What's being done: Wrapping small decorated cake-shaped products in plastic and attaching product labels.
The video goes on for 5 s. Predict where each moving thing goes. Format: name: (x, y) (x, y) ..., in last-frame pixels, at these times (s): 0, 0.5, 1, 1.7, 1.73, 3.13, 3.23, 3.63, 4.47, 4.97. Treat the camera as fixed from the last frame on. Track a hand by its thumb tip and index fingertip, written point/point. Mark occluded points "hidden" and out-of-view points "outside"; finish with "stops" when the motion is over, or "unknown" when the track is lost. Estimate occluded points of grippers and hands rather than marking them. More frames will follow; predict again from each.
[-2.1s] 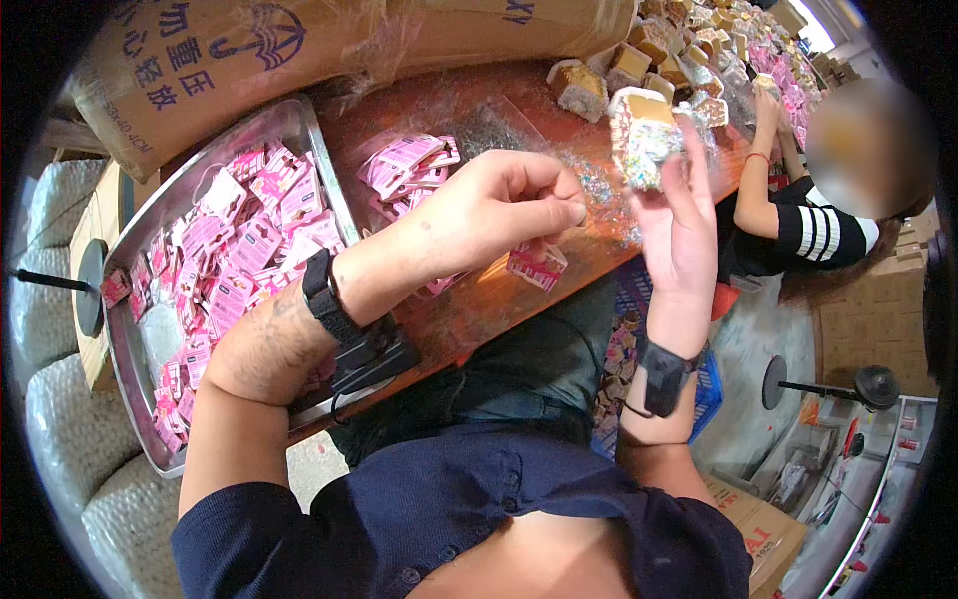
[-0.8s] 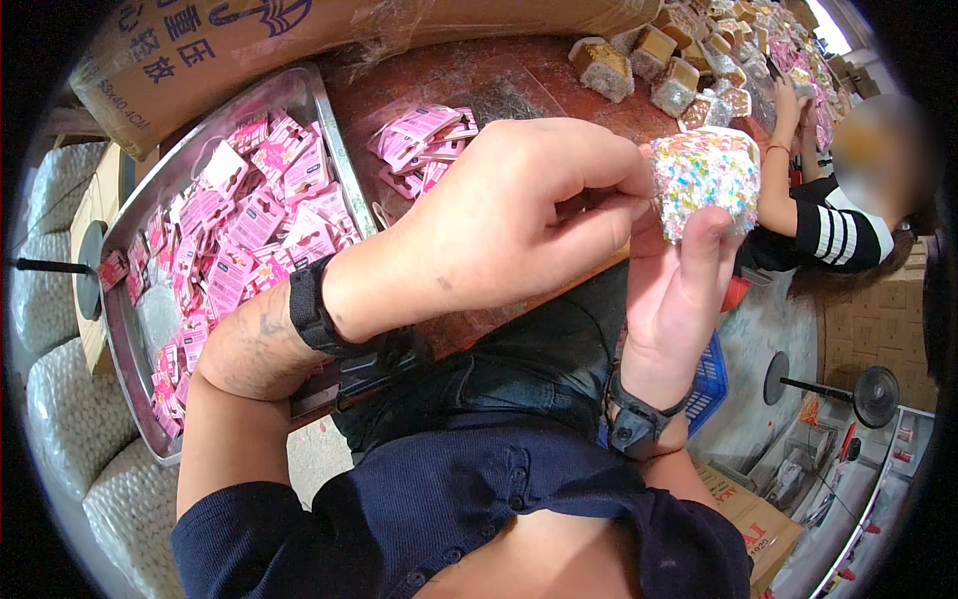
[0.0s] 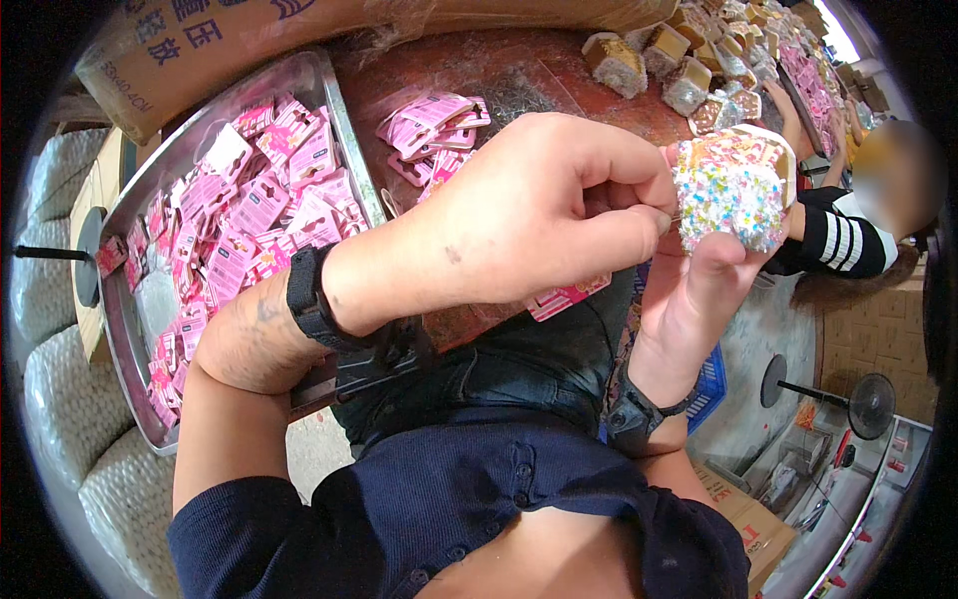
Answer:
sprinkle-roofed gingerbread house ornament: (733, 190) (740, 204) (739, 210) (757, 228) (758, 244) hidden hidden hidden hidden hidden
pink hang tag with string: (569, 297) (561, 305) (622, 299) (665, 295) (673, 302) hidden hidden hidden hidden hidden
pink hang tag with string: hidden hidden hidden hidden hidden hidden hidden (544, 92) (552, 133) (530, 126)
left hand: (657, 237)/(644, 231) (657, 237)/(638, 238) (680, 235)/(665, 184) (575, 150)/(550, 121) (546, 160)/(528, 129) (544, 96)/(554, 26) (549, 96)/(553, 27) (550, 30)/outside (575, 93)/(569, 31) (566, 98)/(573, 31)
right hand: (736, 258)/(772, 173) (713, 262)/(794, 194) (706, 249)/(793, 208) (758, 257)/(789, 209) (744, 268)/(779, 216) (603, 145)/(608, 134) (601, 142)/(605, 134) (585, 158)/(584, 149) (601, 139)/(623, 103) (609, 112)/(623, 76)

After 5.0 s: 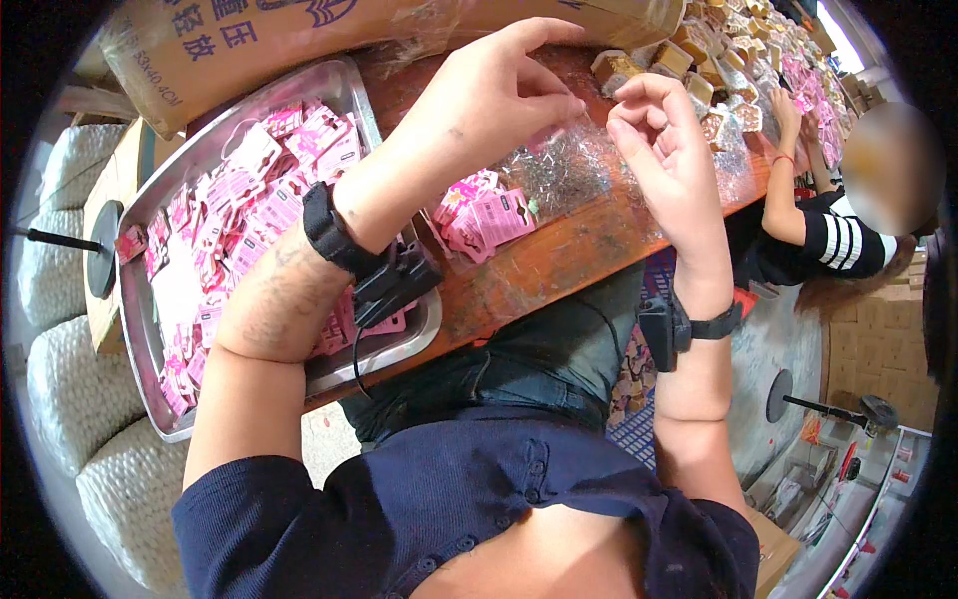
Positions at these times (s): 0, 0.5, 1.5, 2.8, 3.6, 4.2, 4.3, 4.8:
sprinkle-roofed gingerbread house ornament: (615, 72) (615, 72) (615, 72) (615, 72) (622, 74) (677, 114) (684, 115) (697, 113)
pink hang tag with string: (542, 136) (558, 169) (585, 183) (579, 204) (567, 179) hidden hidden hidden
left hand: (575, 110)/(581, 49) (588, 127)/(590, 82) (611, 91)/(622, 73) (609, 170)/(609, 180) (605, 105)/(602, 123) (613, 121)/(609, 103) (617, 123)/(614, 102) (620, 119)/(626, 100)
right hand: (614, 123)/(626, 90) (604, 134)/(609, 89) (644, 125)/(675, 92) (618, 177)/(642, 172) (604, 81)/(647, 54) (757, 127)/(682, 83) (766, 133)/(682, 81) (781, 149)/(702, 81)

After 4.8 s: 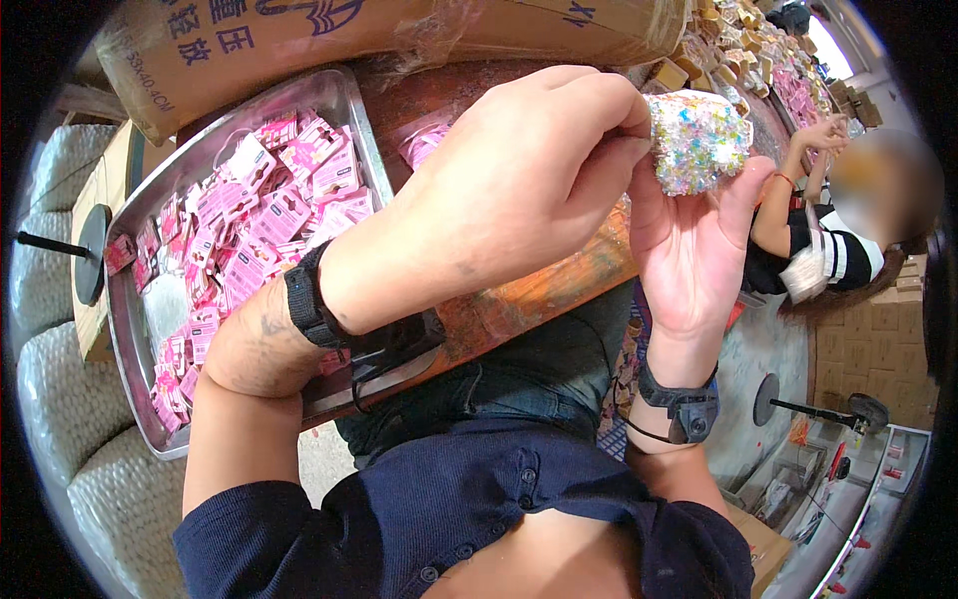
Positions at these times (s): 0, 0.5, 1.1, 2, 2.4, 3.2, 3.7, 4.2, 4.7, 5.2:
sprinkle-roofed gingerbread house ornament: (699, 141) (711, 149) (720, 148) (712, 151) (701, 151) (748, 248) hidden hidden hidden hidden
pink hang tag with string: hidden hidden (588, 235) (590, 240) (619, 254) (646, 267) hidden hidden hidden hidden
pink hang tag with string: hidden hidden hidden hidden hidden hidden hidden (531, 131) (522, 164) (563, 205)
left hand: (628, 149)/(634, 130) (633, 157)/(633, 132) (645, 160)/(631, 157) (653, 167)/(641, 180) (645, 188)/(622, 140) (499, 234)/(453, 196) (516, 181)/(499, 167) (549, 93)/(549, 85) (586, 134)/(575, 86) (597, 154)/(606, 120)
right hand: (778, 177)/(705, 108) (777, 191)/(712, 112) (768, 194)/(727, 116) (763, 197)/(719, 119) (745, 183)/(708, 117) (770, 273)/(754, 231) (634, 216)/(649, 181) (604, 176)/(613, 171) (625, 165)/(634, 168) (644, 179)/(658, 183)

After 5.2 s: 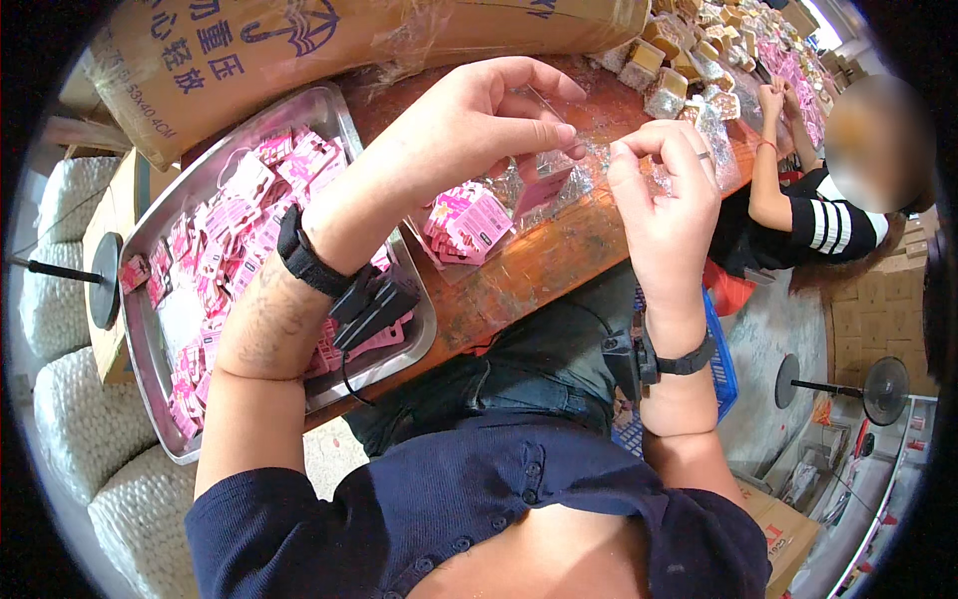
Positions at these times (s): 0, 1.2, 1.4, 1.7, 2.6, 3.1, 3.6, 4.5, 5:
pink hang tag with string: (542, 189) (551, 189) (552, 189) (552, 189) (541, 176) (555, 196) (533, 186) (548, 265) (553, 227)
left hand: (566, 134)/(576, 103) (586, 157)/(606, 158) (589, 157)/(611, 159) (589, 161)/(610, 162) (583, 128)/(613, 115) (590, 163)/(609, 112) (592, 143)/(599, 132) (596, 178)/(605, 191) (602, 175)/(600, 180)
right hand: (619, 154)/(633, 156) (628, 159)/(645, 166) (625, 160)/(641, 167) (626, 160)/(641, 167) (647, 167)/(657, 174) (621, 177)/(637, 186) (593, 176)/(615, 167) (609, 187)/(617, 181) (605, 169)/(618, 176)

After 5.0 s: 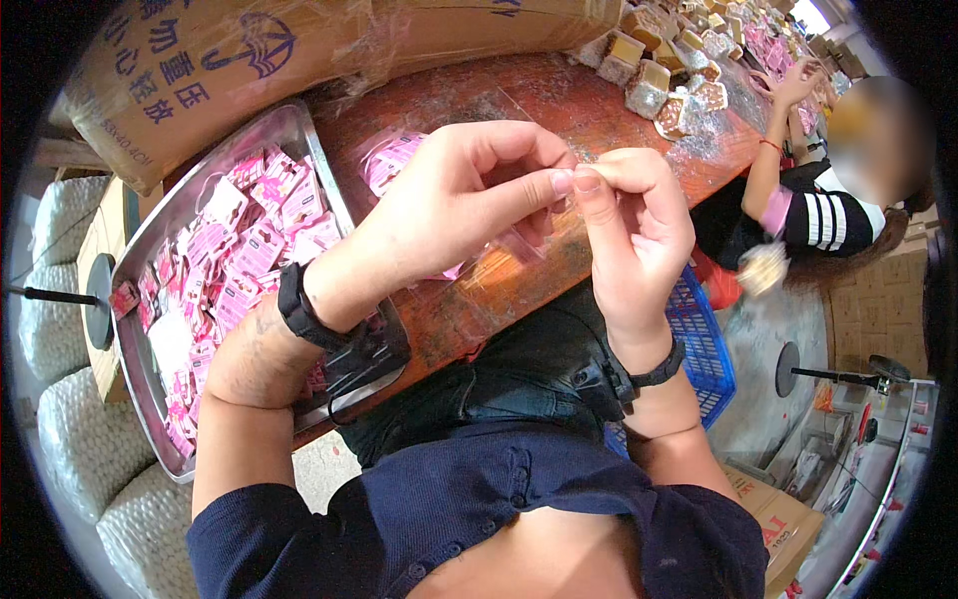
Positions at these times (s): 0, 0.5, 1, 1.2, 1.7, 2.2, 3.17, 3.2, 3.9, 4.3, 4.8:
sprinkle-roofed gingerbread house ornament: (678, 115) (685, 114) (625, 160) (640, 167) (644, 178) (649, 179) (626, 200) (627, 201) (635, 191) (636, 190) (628, 191)
pink hang tag with string: (519, 243) (498, 253) (512, 305) (515, 324) (509, 327) (512, 324) hidden hidden (501, 324) (513, 308) (529, 288)
left hand: (570, 184)/(569, 188) (564, 163)/(557, 176) (595, 216)/(588, 231) (604, 242)/(593, 257) (599, 241)/(586, 257) (596, 221)/(591, 242) (558, 202)/(560, 187) (558, 201)/(560, 187) (578, 196)/(576, 220) (579, 209)/(569, 208) (600, 226)/(588, 136)
right hand: (573, 176)/(588, 184) (675, 116)/(723, 119) (604, 198)/(668, 133) (628, 205)/(678, 147) (631, 209)/(681, 161) (647, 202)/(676, 168) (653, 236)/(635, 169) (652, 237)/(636, 169) (660, 231)/(648, 168) (655, 233)/(647, 169) (638, 228)/(634, 164)

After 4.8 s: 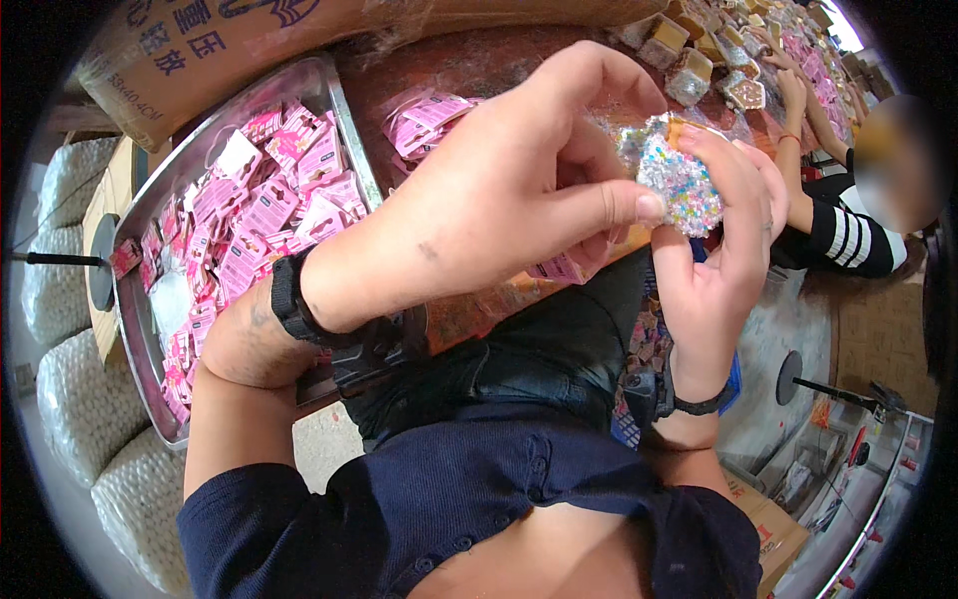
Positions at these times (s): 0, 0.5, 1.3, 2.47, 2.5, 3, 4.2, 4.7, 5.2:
sprinkle-roofed gingerbread house ornament: (677, 175) (707, 191) hidden hidden hidden hidden hidden hidden hidden
sprinkle-roofed gingerbread house ornament: (689, 78) (689, 78) (689, 78) (689, 78) (689, 78) (689, 78) (689, 78) (699, 71) (650, 77)
pink hang tag with string: hidden hidden (540, 143) (560, 188) (548, 187) (582, 220) (562, 171) (537, 128) hidden
left hand: (650, 206)/(644, 112) (653, 173)/(645, 97) (554, 122)/(542, 111) (585, 121)/(585, 78) (583, 125)/(584, 82) (591, 105)/(596, 95) (590, 107)/(595, 118) (546, 42)/(548, 52) (558, 83)/(569, 52)
right hand: (679, 214)/(686, 148) (707, 228)/(728, 167) (569, 159)/(574, 141) (629, 133)/(628, 128) (628, 135)/(629, 132) (627, 147)/(632, 151) (618, 137)/(640, 153) (674, 72)/(714, 64) (767, 103)/(653, 39)

